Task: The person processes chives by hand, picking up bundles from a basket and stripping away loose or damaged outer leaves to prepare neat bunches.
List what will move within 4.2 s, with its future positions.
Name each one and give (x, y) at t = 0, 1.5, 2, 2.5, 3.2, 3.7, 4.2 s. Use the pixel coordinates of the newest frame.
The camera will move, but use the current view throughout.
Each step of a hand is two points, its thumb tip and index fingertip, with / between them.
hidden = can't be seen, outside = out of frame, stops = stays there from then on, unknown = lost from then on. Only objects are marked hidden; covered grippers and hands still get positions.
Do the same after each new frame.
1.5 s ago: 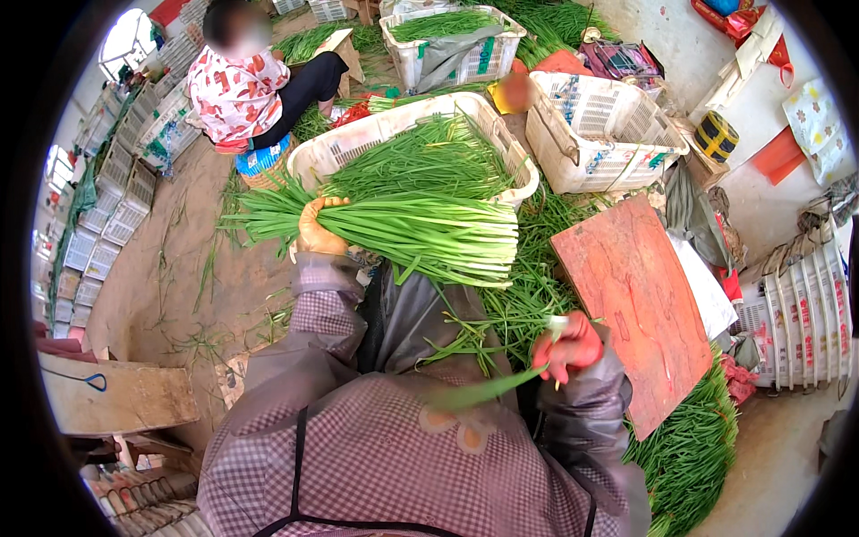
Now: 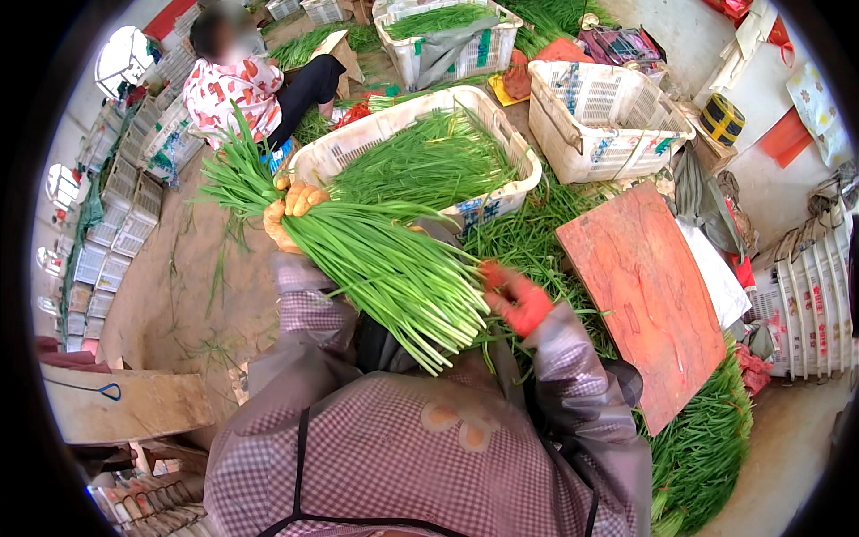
bunch of green chives: (365, 262) (374, 266) (367, 268) (377, 270) (372, 268) (375, 263) (390, 245)
left hand: (277, 207)/(278, 187) (280, 210)/(285, 187) (279, 211)/(283, 189) (289, 211)/(293, 192) (286, 215)/(288, 197) (295, 210)/(299, 191) (310, 199)/(315, 189)
right hand: (491, 298)/(484, 284) (542, 316)/(546, 289) (451, 300)/(450, 290) (511, 299)/(511, 301) (519, 291)/(510, 285) (493, 316)/(476, 290) (536, 315)/(534, 298)

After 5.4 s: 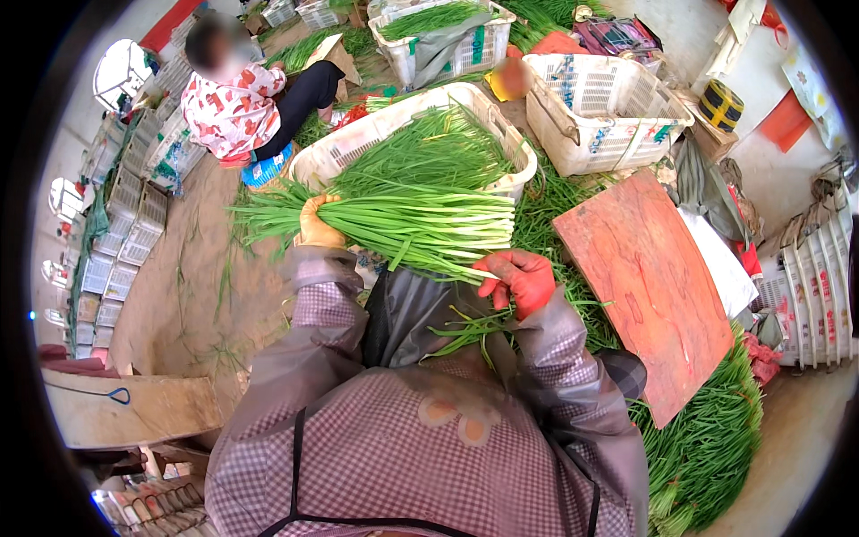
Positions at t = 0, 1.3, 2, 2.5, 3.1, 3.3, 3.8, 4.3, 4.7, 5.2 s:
bunch of green chives: (392, 226) (399, 305) (427, 307) (442, 303) (438, 302) (444, 301) (438, 334) (441, 322) stops
left hand: (320, 198)/(326, 198) (336, 332)/(356, 329) (398, 232)/(402, 211) (459, 280)/(493, 255) (437, 279)/(490, 283) (445, 278)/(494, 282) (472, 311)/(500, 323) (472, 270)/(491, 248) (469, 262)/(477, 259) (468, 264)/(475, 266)
right hand: (491, 262)/(479, 266) (535, 263)/(507, 251) (535, 245)/(522, 211) (501, 248)/(501, 201) (636, 242)/(604, 222) (535, 319)/(554, 242) (489, 278)/(492, 233) (494, 270)/(509, 217) (491, 268)/(510, 217) (498, 266)/(501, 237)

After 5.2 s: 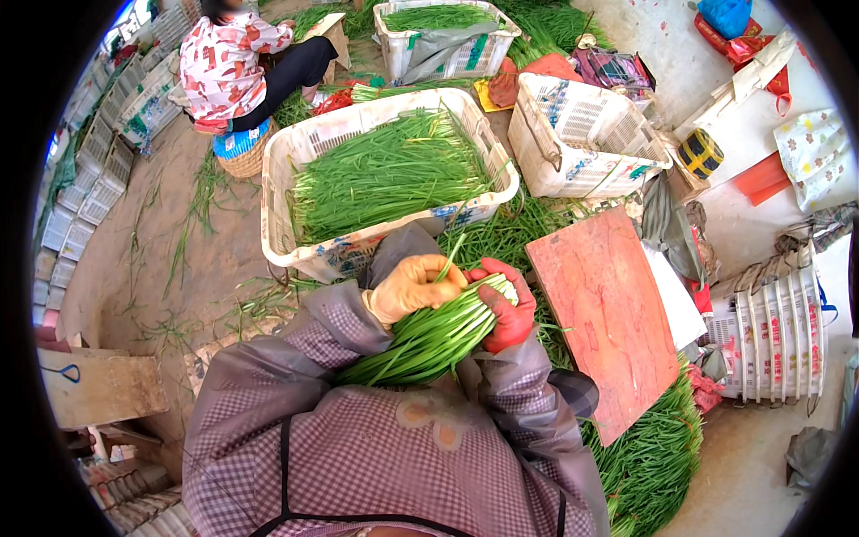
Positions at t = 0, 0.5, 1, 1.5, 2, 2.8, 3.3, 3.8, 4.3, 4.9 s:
bunch of green chives: (427, 338) (517, 304) (558, 253) (637, 201) (622, 246) (575, 270) stops
left hand: (454, 285)/(459, 286) (455, 290)/(470, 306) (446, 348)/(468, 315) (472, 289)/(455, 304) (537, 255)/(552, 287) (518, 328)/(526, 333) (518, 328)/(522, 333) (521, 329)/(526, 335) (519, 330)/(527, 336) (519, 324)/(534, 331)
right hand: (483, 291)/(489, 263) (657, 247)/(667, 220) (729, 191)/(740, 172) (759, 159)/(761, 140) (524, 299)/(522, 280) (556, 296)/(559, 289) (548, 315)/(540, 321) (533, 326)/(538, 318) (552, 316)/(555, 317) (545, 326)/(563, 315)

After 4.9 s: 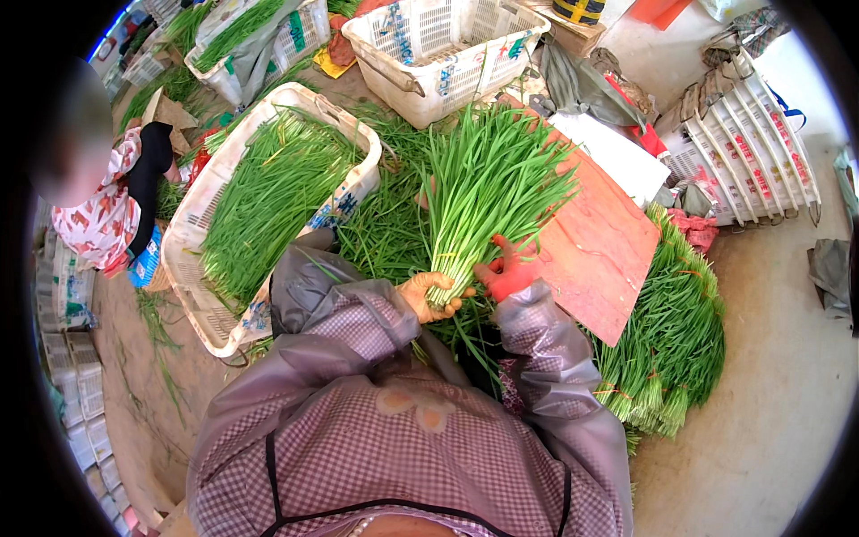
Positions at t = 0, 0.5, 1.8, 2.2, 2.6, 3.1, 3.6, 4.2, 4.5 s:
left hand: (447, 283)/(468, 279) (445, 287)/(459, 285) (445, 286)/(461, 288) (452, 293)/(461, 292) (456, 295)/(464, 296) (454, 291)/(467, 293) (446, 282)/(465, 283) (453, 287)/(465, 289) (449, 297)/(461, 296)
right hand: (474, 270)/(491, 246) (459, 278)/(474, 245) (468, 289)/(460, 294) (466, 287)/(472, 278) (474, 251)/(481, 250) (466, 246)/(470, 247) (465, 284)/(476, 273) (464, 288)/(471, 278) (460, 285)/(460, 284)

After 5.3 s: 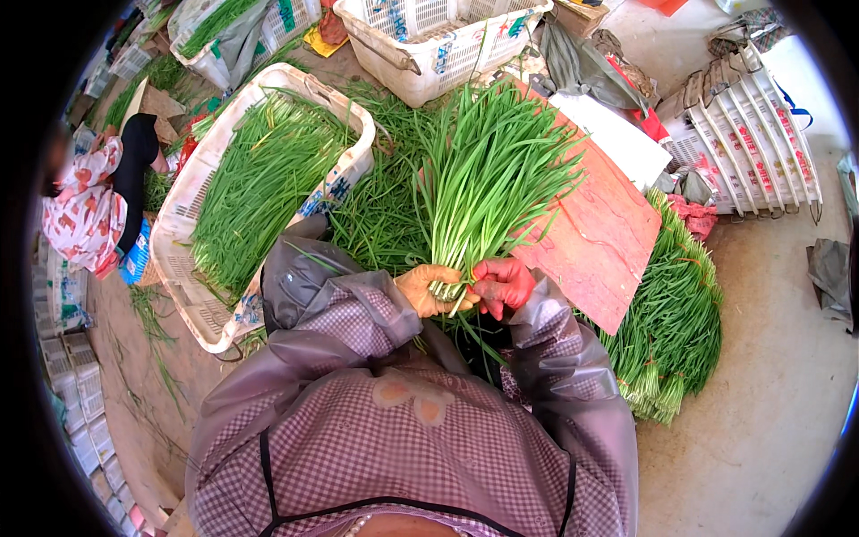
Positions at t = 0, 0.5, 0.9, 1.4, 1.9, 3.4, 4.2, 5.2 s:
bunch of green chives: (486, 185) (484, 182) (442, 165) (421, 125) (444, 160) (434, 164) (410, 160) (398, 161)
single chive stalk: (463, 289) (455, 323) (494, 458) hidden hidden hidden hidden hidden
left hand: (450, 276)/(470, 283) (453, 277)/(475, 279) (445, 258)/(463, 249) (429, 279)/(442, 259) (431, 296)/(446, 279) (421, 273)/(441, 253) (412, 264)/(429, 260) (404, 250)/(443, 225)
right hand: (475, 286)/(474, 288) (477, 364)/(471, 364) (604, 485)/(593, 479) (433, 281)/(438, 241) (440, 250)/(452, 205) (469, 394)/(454, 389) (447, 261)/(445, 235) (433, 250)/(434, 234)

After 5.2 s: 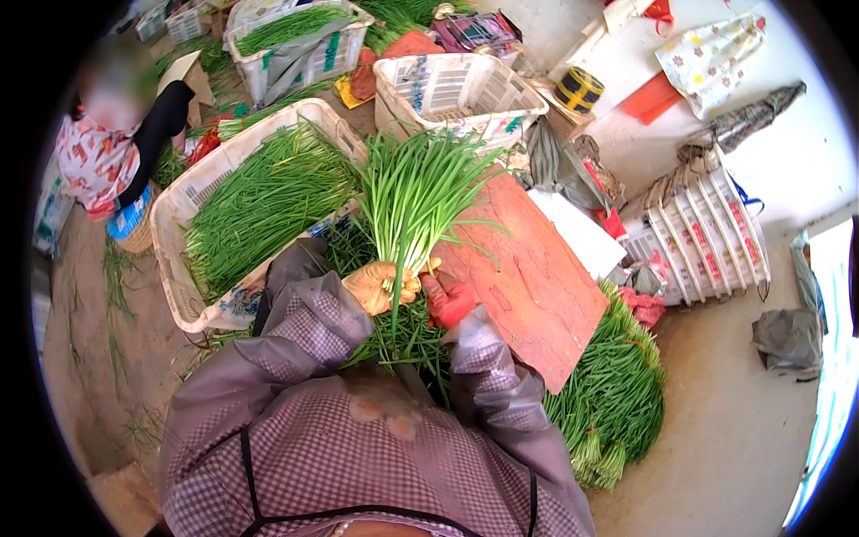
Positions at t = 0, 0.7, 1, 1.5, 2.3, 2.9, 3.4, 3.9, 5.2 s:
bunch of green chives: (413, 208) (410, 197) (408, 192) (424, 203) (416, 203) (416, 202) (423, 205) (435, 212) (452, 204)
left hand: (403, 274)/(433, 265) (413, 285)/(429, 265) (406, 275)/(421, 265) (418, 285)/(431, 278) (420, 288)/(429, 278) (419, 294)/(426, 287) (418, 299)/(435, 279) (428, 306)/(444, 285) (420, 307)/(433, 296)
right hand: (422, 283)/(422, 274) (409, 279)/(420, 271) (431, 358)/(429, 340) (442, 266)/(440, 258) (449, 272)/(438, 252) (429, 280)/(427, 257) (416, 281)/(422, 272) (429, 295)/(427, 297) (458, 256)/(475, 235)

